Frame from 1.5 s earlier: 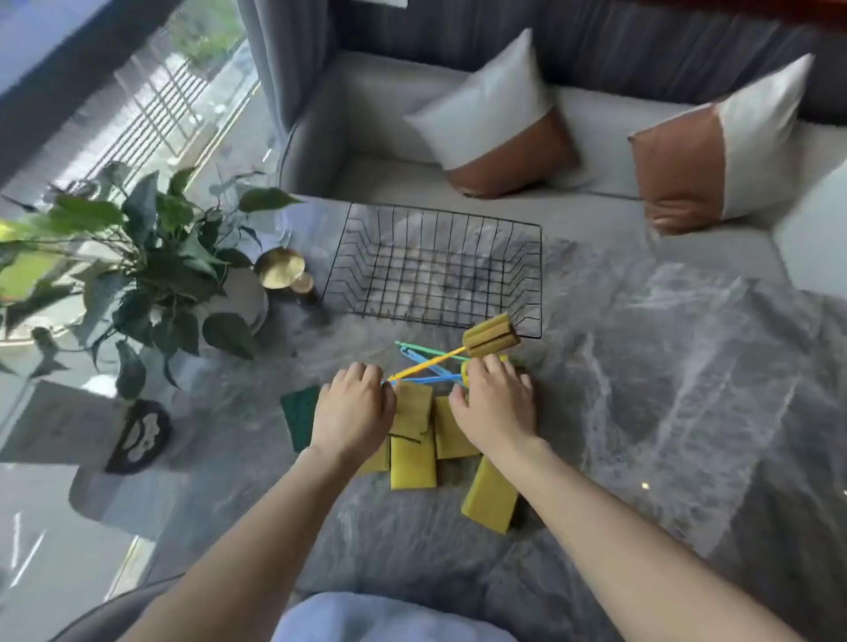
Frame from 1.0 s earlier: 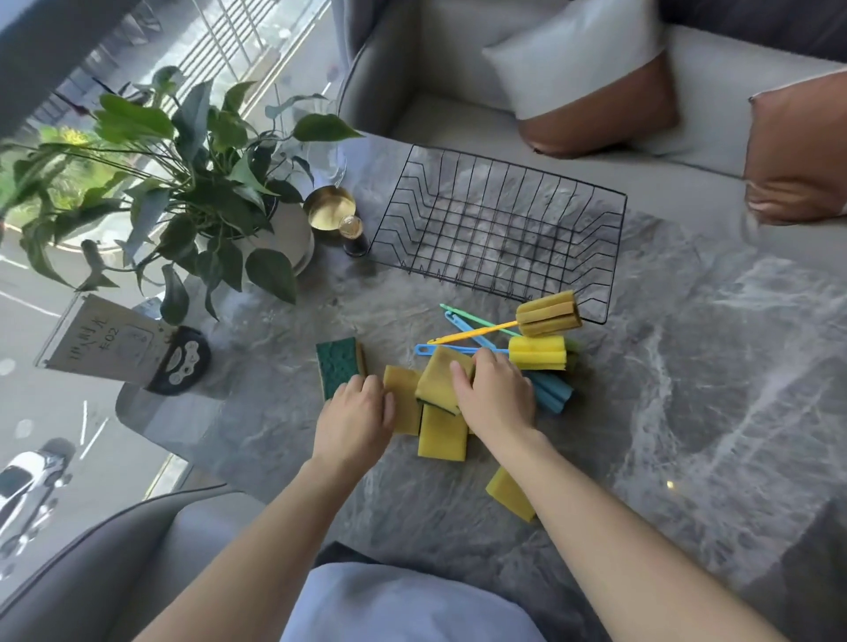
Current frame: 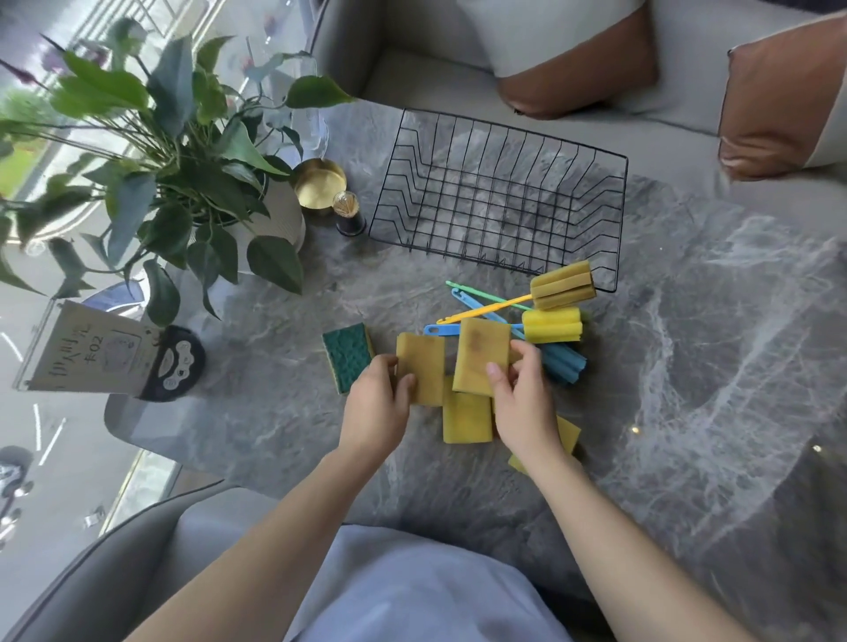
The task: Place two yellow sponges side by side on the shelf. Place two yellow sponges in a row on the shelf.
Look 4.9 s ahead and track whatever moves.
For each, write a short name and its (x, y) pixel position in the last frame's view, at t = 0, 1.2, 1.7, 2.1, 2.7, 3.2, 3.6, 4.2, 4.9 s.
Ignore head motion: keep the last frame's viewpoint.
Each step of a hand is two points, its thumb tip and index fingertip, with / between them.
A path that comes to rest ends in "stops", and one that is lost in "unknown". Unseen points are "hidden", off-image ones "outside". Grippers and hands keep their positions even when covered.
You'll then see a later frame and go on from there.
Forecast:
dull yellow sponge: (421, 368) (470, 150) (470, 150) (435, 156) (434, 175) stops
stained yellow sponge: (482, 356) (523, 187) (496, 193) (471, 191) (472, 191) (469, 183) stops
bright yellow sponge: (467, 414) (467, 414) (467, 414) (467, 414) (467, 414) (467, 414) (467, 414) (461, 410) (434, 357)
yellow sponge: (560, 439) (560, 439) (560, 439) (560, 439) (560, 439) (560, 439) (560, 439) (544, 446) (568, 414)
left hand: (408, 372)/(394, 358) (451, 180)/(439, 159) (427, 212)/(397, 167) (427, 216)/(397, 171) (428, 216)/(397, 169) (417, 246)/(389, 206) (420, 381)/(404, 352) (468, 412)/(443, 400) (431, 353)/(424, 333)
right hand: (492, 364)/(508, 346) (532, 185)/(546, 175) (506, 190)/(517, 182) (479, 185)/(492, 179) (480, 183)/(493, 178) (495, 186)/(502, 187) (536, 371)/(543, 366) (546, 446)/(578, 430) (578, 420)/(605, 395)

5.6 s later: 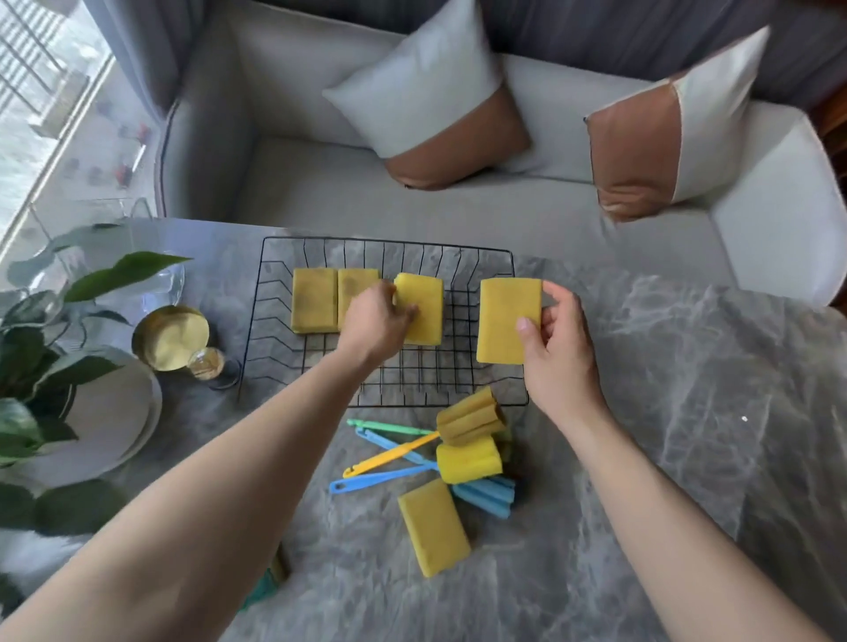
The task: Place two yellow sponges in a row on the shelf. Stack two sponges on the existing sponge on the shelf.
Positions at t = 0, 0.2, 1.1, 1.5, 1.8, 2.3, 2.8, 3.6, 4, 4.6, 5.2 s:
yellow sponge: (508, 320) (500, 315) (457, 298) (447, 301) stops
yellow sponge: (434, 527) (434, 527) (434, 527) (434, 527) (434, 527) (434, 527) (434, 527) (429, 522) (428, 523) (420, 544) (394, 505)
green-backed brownish sponge: (266, 582) (266, 582) (266, 582) (266, 582) (266, 582) (266, 582) (266, 582) (243, 538) (276, 551) (284, 533) (286, 483)
left hand: (413, 302)/(395, 289) (411, 301)/(395, 290) (416, 323)/(408, 280) (404, 324)/(399, 279) (403, 324)/(397, 278) (383, 338)/(360, 287) (228, 558)/(200, 528) (253, 549)/(226, 555) (285, 566)/(292, 534) (285, 544)/(250, 507) (269, 492)/(248, 448)
right hand: (524, 320)/(541, 287) (514, 312)/(528, 283) (474, 304)/(479, 271) (465, 308)/(470, 280) (436, 315)/(455, 288) (437, 314)/(446, 288) (418, 508)/(423, 485) (418, 539)/(443, 509) (420, 539)/(443, 508) (412, 561)/(430, 513) (402, 510)/(407, 467)

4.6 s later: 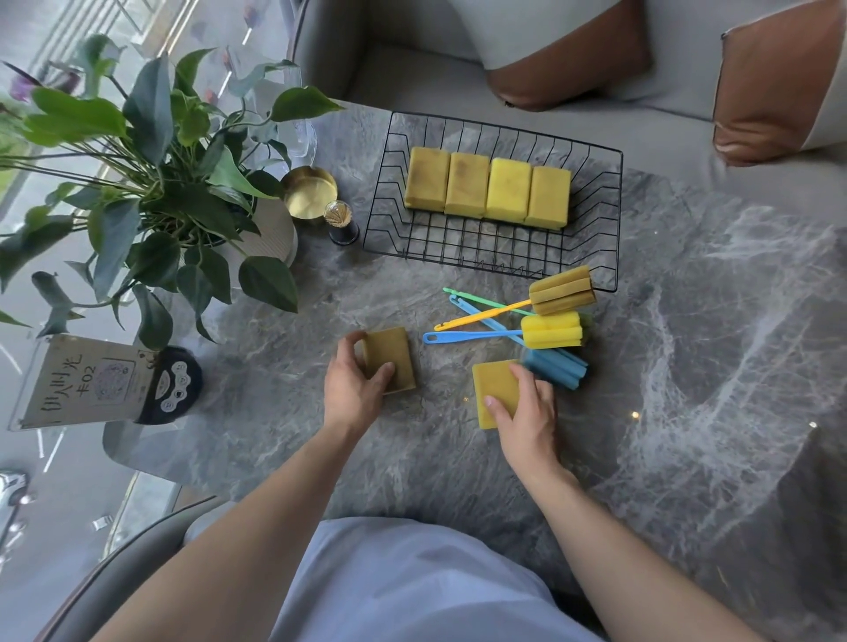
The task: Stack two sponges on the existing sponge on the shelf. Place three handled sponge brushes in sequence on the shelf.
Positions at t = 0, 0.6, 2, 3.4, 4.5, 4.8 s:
yellow sponge: (496, 393) (490, 340) (478, 162) stops
green-backed brownish sponge: (388, 360) (404, 306) (430, 158) stops
orange-handled olive sponge brush: (561, 291) (561, 291) (561, 291) (561, 292) (639, 275) (609, 246)
left hand: (389, 367)/(363, 334) (391, 309)/(380, 270) (409, 165)/(386, 143) (470, 301)/(460, 279) (553, 341)/(553, 306) (551, 330)/(553, 301)
right hand: (489, 401)/(509, 369) (497, 343)/(506, 309) (486, 156)/(495, 137) (572, 301)/(578, 274) (650, 279)/(653, 259) (616, 250)/(619, 230)

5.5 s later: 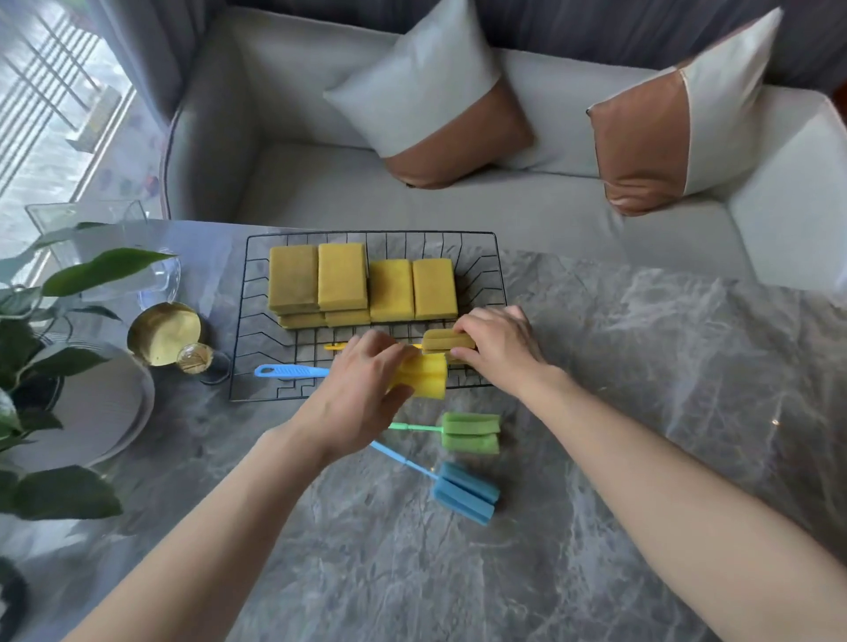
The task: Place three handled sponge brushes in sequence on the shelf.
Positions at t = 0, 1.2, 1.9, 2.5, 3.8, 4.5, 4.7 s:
orange-handled olive sponge brush: (447, 342) (448, 331) (454, 331) (375, 340) stops
blue-handled yellow sponge brush: (421, 376) (444, 365) (463, 369) (467, 374) (467, 374) (467, 374) hidden
green sponge brush: (470, 433) (470, 433) (470, 433) (470, 433) (478, 460) (453, 335) (457, 330)
blue sponge brush: (466, 492) (466, 492) (466, 492) (466, 492) (436, 519) (448, 386) (461, 369)
left hand: (407, 388)/(414, 348) (439, 377)/(439, 349) (456, 373)/(445, 349) (432, 381)/(433, 357) (425, 524)/(434, 489) (437, 396)/(439, 360) (449, 376)/(453, 344)
right hand: (452, 350)/(457, 332) (457, 342)/(462, 330) (459, 344)/(463, 334) (479, 370)/(488, 343) (487, 465)/(488, 445) (458, 346)/(462, 327) (465, 349)/(468, 328)

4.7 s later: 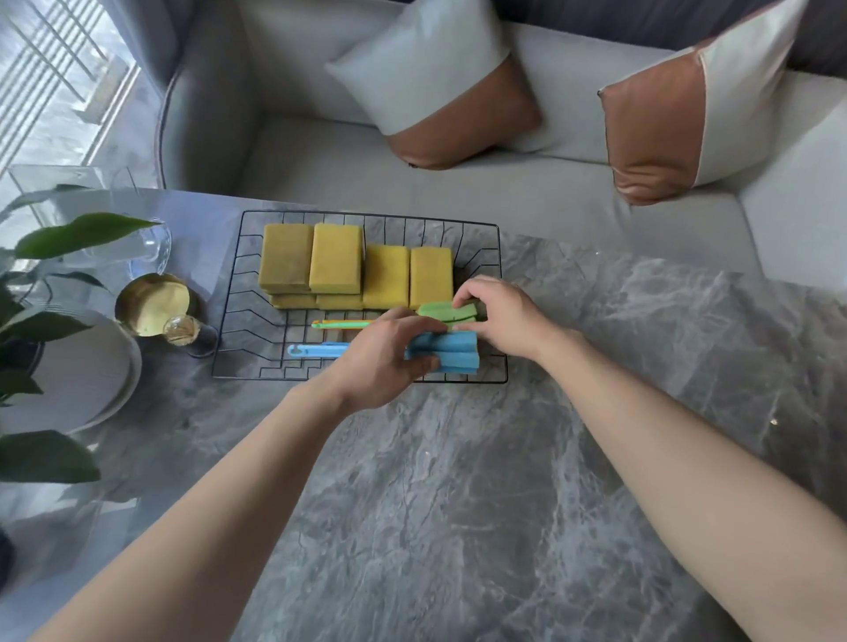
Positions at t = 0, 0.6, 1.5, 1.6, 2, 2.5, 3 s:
left hand: (435, 358)/(442, 326) (445, 356)/(450, 325) (450, 362)/(437, 299) (450, 361)/(437, 299) (451, 351)/(439, 301) (451, 356)/(435, 297) (405, 350)/(379, 288)
right hand: (455, 332)/(459, 311) (456, 319)/(460, 302) (468, 356)/(464, 298) (468, 356)/(465, 298) (467, 357)/(465, 302) (466, 360)/(469, 295) (448, 350)/(472, 281)

